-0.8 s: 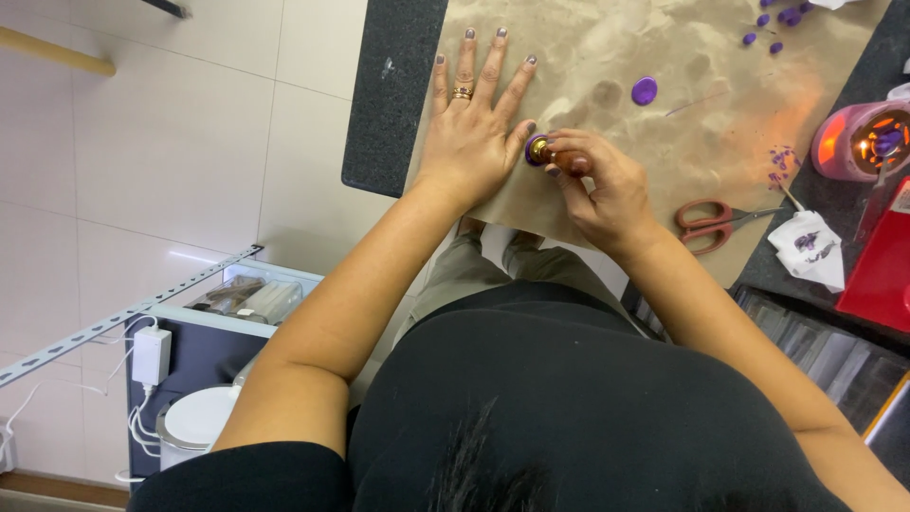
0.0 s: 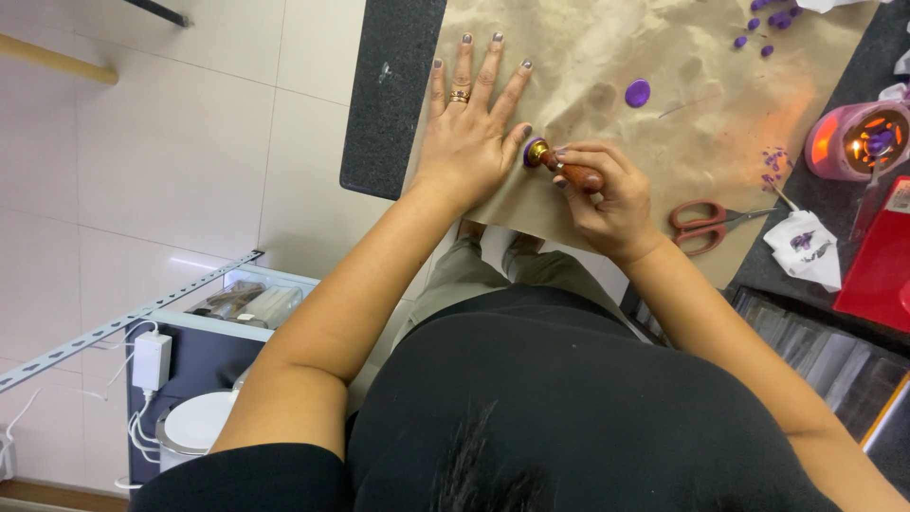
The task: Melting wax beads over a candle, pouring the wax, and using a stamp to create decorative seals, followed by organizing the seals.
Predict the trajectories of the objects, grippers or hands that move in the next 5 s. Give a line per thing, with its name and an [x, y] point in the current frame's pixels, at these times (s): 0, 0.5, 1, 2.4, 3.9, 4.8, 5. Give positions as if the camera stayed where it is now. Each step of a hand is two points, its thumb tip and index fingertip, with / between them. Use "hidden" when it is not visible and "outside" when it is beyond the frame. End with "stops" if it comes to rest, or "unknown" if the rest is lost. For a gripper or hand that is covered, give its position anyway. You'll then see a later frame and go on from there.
wax stamp with wooden handle and brass head: [564, 166] [569, 170] [576, 173] [659, 214] [666, 205] [679, 210] [731, 201]
purple wax seal: [532, 151] [534, 152] [541, 154] [637, 197] [644, 196] [647, 191] [659, 199]
left hand: [529, 125]/[529, 61] [529, 124]/[529, 62] [531, 124]/[529, 61] [627, 185]/[628, 189] [628, 183]/[634, 194] [630, 182]/[637, 190] [636, 171]/[652, 180]
right hand: [560, 172]/[560, 158] [563, 180]/[567, 162] [569, 183]/[575, 165] [652, 222]/[670, 210] [681, 212]/[684, 202] [686, 221]/[699, 208] [731, 206]/[743, 184]

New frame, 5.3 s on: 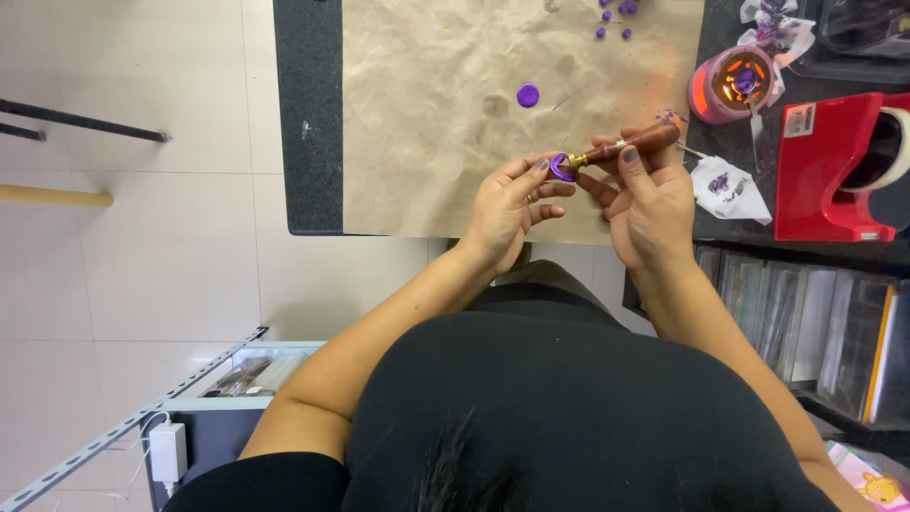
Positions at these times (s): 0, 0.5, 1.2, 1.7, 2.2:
wax stamp with wooden handle and brass head: [616, 149] [621, 153] [626, 162] stops
purple wax seal: [562, 168] [573, 158] [576, 149] [583, 148] [589, 153]
left hand: [543, 163]/[560, 157] [592, 188]/[553, 146] [576, 170]/[580, 160] [574, 159]/[577, 150] [581, 167]/[587, 161]
right hand: [628, 145]/[626, 130] [634, 147]/[623, 150] [632, 157]/[638, 179] [638, 153]/[623, 158] [634, 158]/[629, 164]

